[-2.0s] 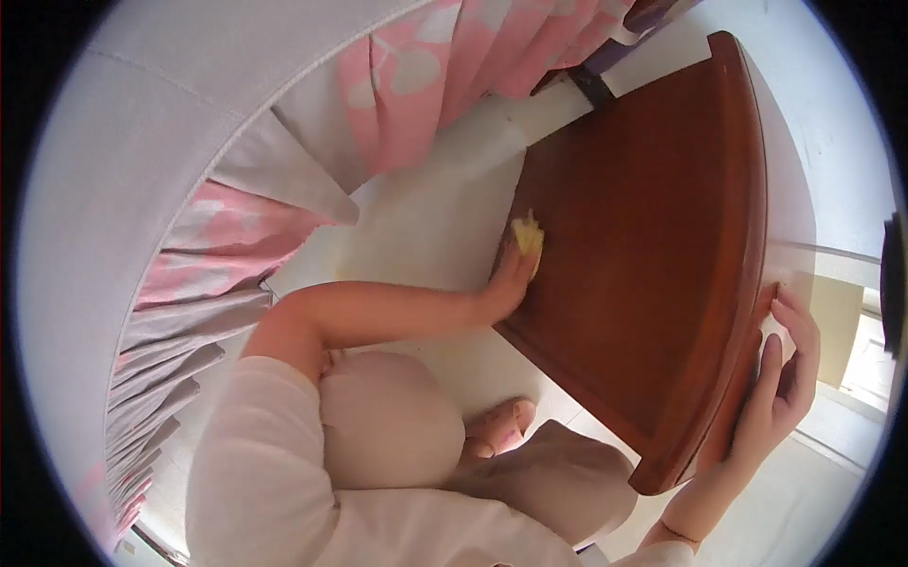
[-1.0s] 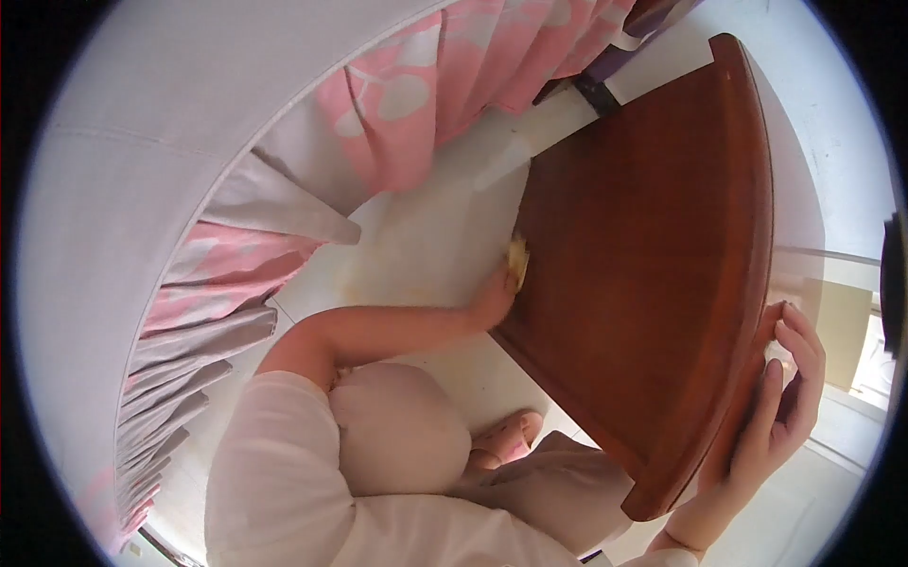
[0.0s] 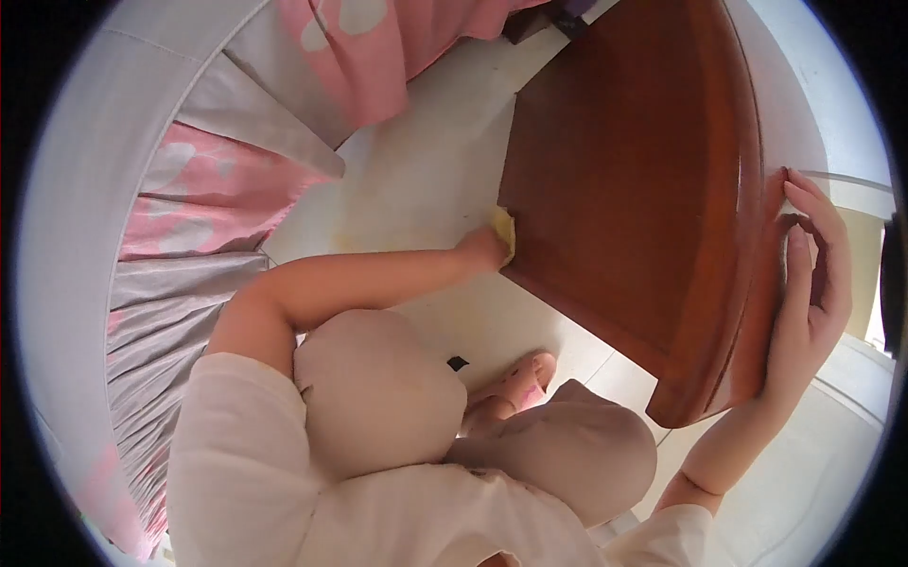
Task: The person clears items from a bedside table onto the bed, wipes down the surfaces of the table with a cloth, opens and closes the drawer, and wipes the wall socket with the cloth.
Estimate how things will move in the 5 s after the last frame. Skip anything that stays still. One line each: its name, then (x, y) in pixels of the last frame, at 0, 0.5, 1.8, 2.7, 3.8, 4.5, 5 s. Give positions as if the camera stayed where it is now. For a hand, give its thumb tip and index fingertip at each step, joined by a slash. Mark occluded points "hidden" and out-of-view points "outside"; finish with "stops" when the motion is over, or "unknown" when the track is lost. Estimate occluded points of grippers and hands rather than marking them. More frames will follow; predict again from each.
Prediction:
yellow cloth: (504, 232) (657, 282) (595, 209) (718, 93) outside (818, 120) (818, 120)
wooden bedside table: (653, 198) (653, 198) (653, 198) (749, 163) (739, 92) stops
wooden drawer: hidden hidden hidden (754, 334) (754, 334) (706, 149) (669, 190)
left hand: (505, 246)/(495, 253) (638, 350)/(616, 346) (574, 245)/(581, 224) (665, 234)/(743, 81) unknown
right hand: (804, 230)/(790, 193) (802, 229)/(794, 197) (857, 330)/(867, 310) (785, 363)/(823, 355) unknown

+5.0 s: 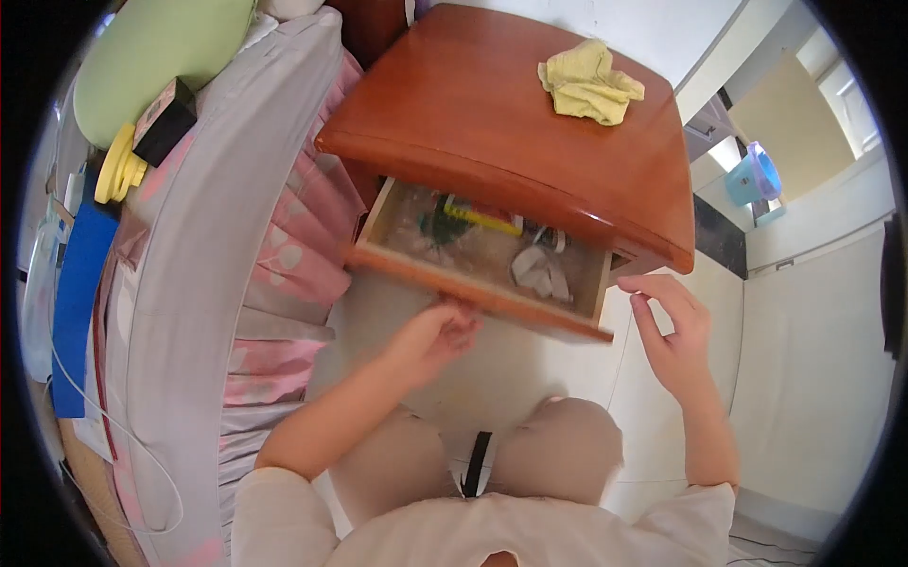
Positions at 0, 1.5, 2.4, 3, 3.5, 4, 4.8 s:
wooden drawer: (485, 258) (443, 326) stops
clear plastic package with yellow trim: (482, 215) (452, 284) (421, 282) stops
yellow bottle lid: (121, 164) (121, 164) (121, 164) (121, 164) (120, 167) (96, 128) hidden
left hand: (464, 317)/(466, 308) (456, 295)/(417, 232) (113, 355)/(86, 343) (108, 358)/(90, 332) unknown
right hand: (633, 306)/(628, 280) (498, 292)/(506, 247) (277, 230)/(255, 209) (75, 230)/(86, 181) (85, 207)/(101, 142) unknown

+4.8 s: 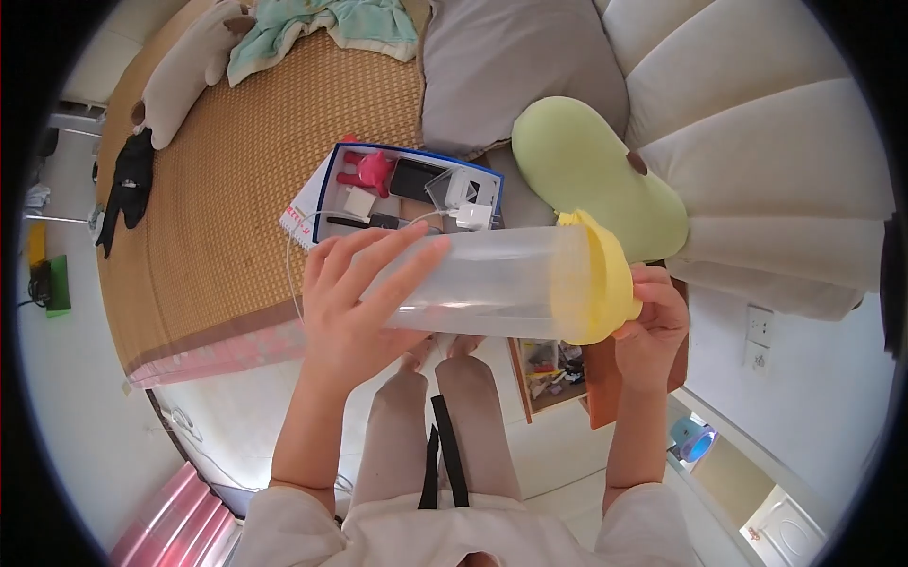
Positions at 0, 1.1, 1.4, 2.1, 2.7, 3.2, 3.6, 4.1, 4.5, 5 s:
clear plastic bottle: (468, 281) (461, 302) (450, 296) (418, 307) (450, 340) (476, 353) (478, 335) (435, 379) (439, 369) (433, 358)
yellow bottle lid: (596, 279) (599, 310) (589, 316) (542, 342) (561, 316) (543, 317) (528, 295) (482, 333) (487, 330) (522, 330)
left hand: (426, 305)/(439, 242) (431, 317)/(438, 267) (417, 300)/(419, 268) (421, 326)/(438, 267) (432, 396)/(472, 295) (453, 392)/(477, 315) (477, 369)/(466, 294) (433, 421)/(479, 341) (430, 424)/(485, 348) (425, 413)/(466, 328)
right hand: (599, 338)/(630, 289) (537, 382)/(588, 234) (557, 381)/(606, 211) (516, 394)/(567, 283) (538, 368)/(583, 266) (520, 360)/(553, 286) (498, 328)/(538, 261) (593, 247)/(527, 196) (529, 393)/(521, 309) (558, 372)/(552, 317)

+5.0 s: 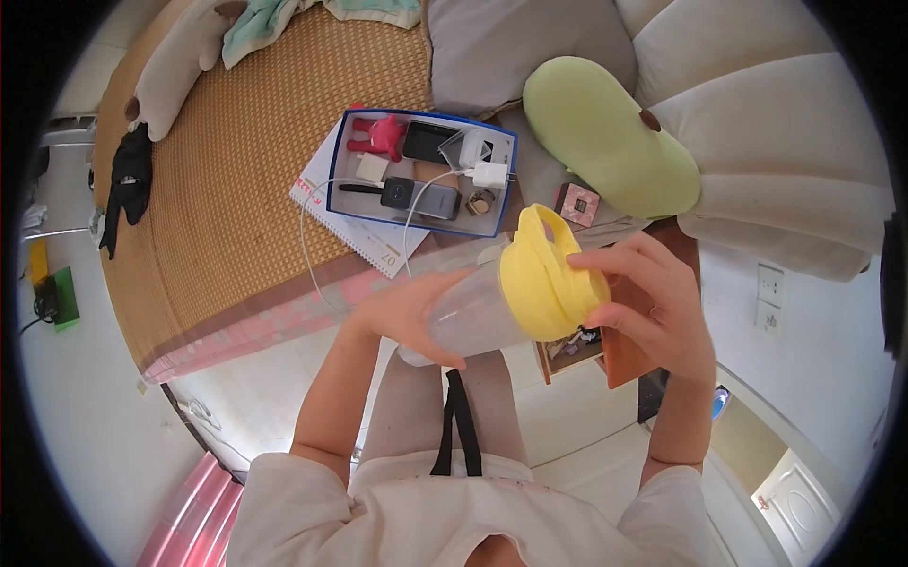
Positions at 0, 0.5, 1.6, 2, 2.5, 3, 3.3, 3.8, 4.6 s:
clear plastic bottle: (461, 315) (467, 311) (455, 351) (439, 334) (318, 240) (340, 237) (363, 247) (320, 194) (329, 191)
yellow bottle lid: (550, 281) (557, 278) (541, 323) (488, 269) (296, 183) (287, 174) (339, 167) (297, 167) (300, 158)
blue cardboard box: (421, 173) (421, 173) (421, 173) (421, 173) (416, 170) (474, 205) (543, 249) (488, 182) (353, 126)
dark gray power bank: (420, 197) (420, 197) (420, 197) (420, 197) (420, 197) (466, 236) (522, 269) (470, 203) hidden
white charger with cable: (490, 174) (490, 174) (490, 174) (490, 174) (490, 174) (552, 229) (606, 288) (569, 209) hidden
pink bear toy: (377, 136) (377, 136) (377, 136) (377, 136) (377, 136) (455, 152) (538, 184) (481, 119) (327, 132)
left hand: (457, 371)/(493, 282) (465, 367)/(489, 274) (444, 395)/(486, 337) (440, 365)/(439, 306) (331, 254)/(318, 238) (329, 249)/(343, 213) (357, 265)/(368, 222) (336, 203)/(308, 201) (417, 184)/(368, 147)
right hand: (595, 317)/(588, 260) (590, 292)/(591, 249) (554, 350)/(556, 319) (541, 257)/(539, 257) (497, 219)/(497, 196) (539, 309)/(541, 276) (562, 354)/(573, 322) (526, 292)/(541, 260) (408, 194)/(440, 140)

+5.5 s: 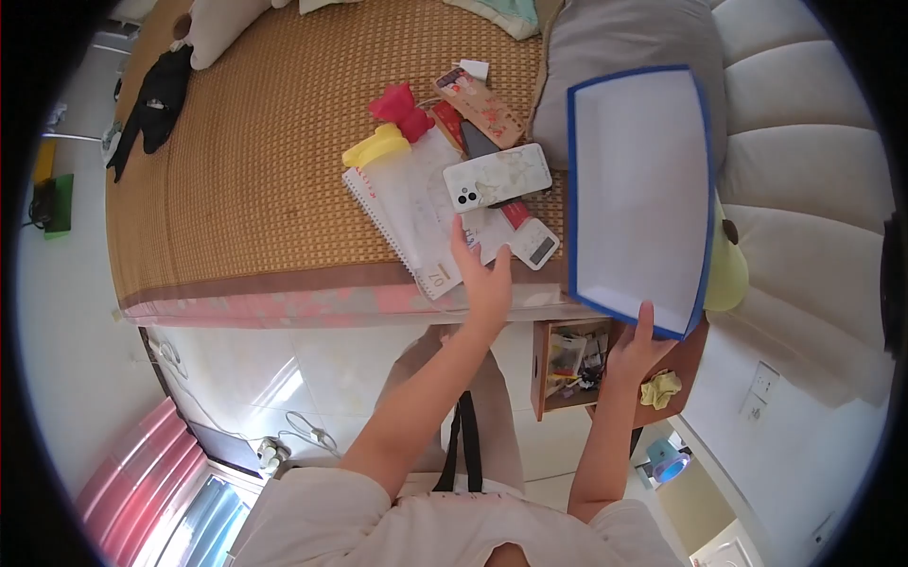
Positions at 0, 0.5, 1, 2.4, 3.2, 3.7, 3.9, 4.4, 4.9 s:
blue cardboard box: (638, 198) (350, 246) (331, 244) (340, 240) stops
dark gray power bank: (478, 139) (478, 139) (478, 139) (568, 216) (593, 277) (719, 422) (708, 431) (705, 362) (687, 339)
white charger with cable: hidden hidden (460, 216) hidden (441, 196) (506, 273) (691, 436) (715, 469) (716, 406)
smartphone in white case: (497, 177) (497, 177) (487, 166) hidden hidden (597, 241) stops
pink bear toy: (400, 111) (400, 111) (400, 111) (461, 141) (444, 107) stops
left hand: (505, 251)/(458, 218) (312, 307)/(323, 295) (306, 285)/(301, 275) (459, 216)/(434, 169) (467, 211)/(460, 158) (540, 317)/(539, 240) (688, 469)/(718, 416) (716, 478)/(727, 464) (720, 417)/(728, 398)
right hand: (640, 304)/(683, 300) (539, 346)/(541, 283) (529, 192)/(522, 172) (595, 230)/(576, 210) (588, 297)/(579, 261) (694, 415)/(691, 391) (690, 424)/(686, 412) (693, 355)/(685, 350) (673, 330)/(669, 338)

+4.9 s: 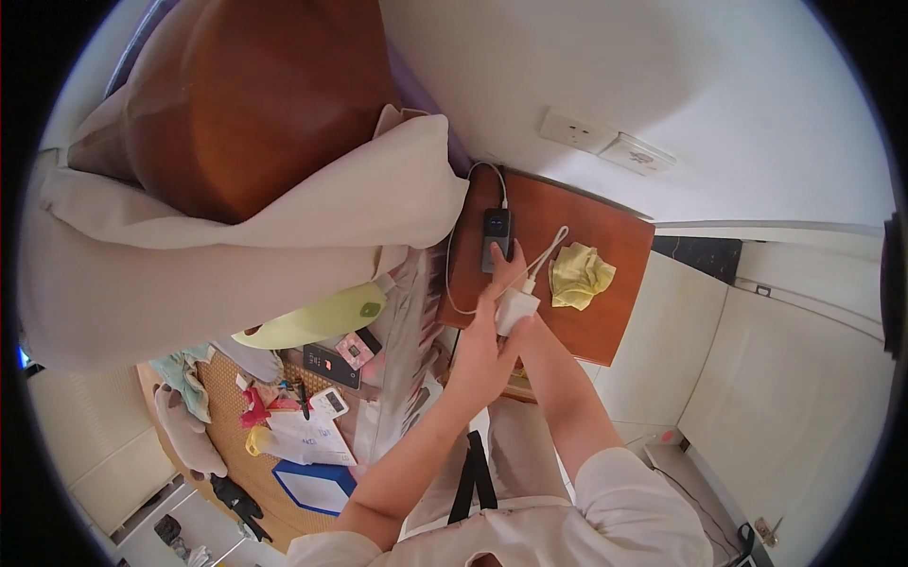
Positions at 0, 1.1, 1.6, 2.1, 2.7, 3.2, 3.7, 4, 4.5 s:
yellow cloth: (580, 275) (580, 275) (580, 275) (580, 275) (580, 275) (580, 275) (604, 249) (638, 179) (627, 178)
white charger with cable: (515, 310) (567, 157) (575, 160) (572, 152) stops
left hand: (526, 322)/(509, 285) (584, 151)/(573, 149) (574, 143)/(583, 158) (573, 136)/(574, 155) (580, 127)/(578, 150) (575, 189)/(546, 170) (536, 342)/(531, 302) (580, 353)/(588, 313) (610, 167)/(603, 156)
right hand: (491, 244)/(515, 239) (570, 174)/(569, 169) (579, 166)/(575, 168) (577, 156)/(573, 160) (581, 148)/(577, 155) (594, 313)/(614, 266) (604, 259)/(618, 246) (638, 188)/(656, 173) (632, 183)/(643, 177)

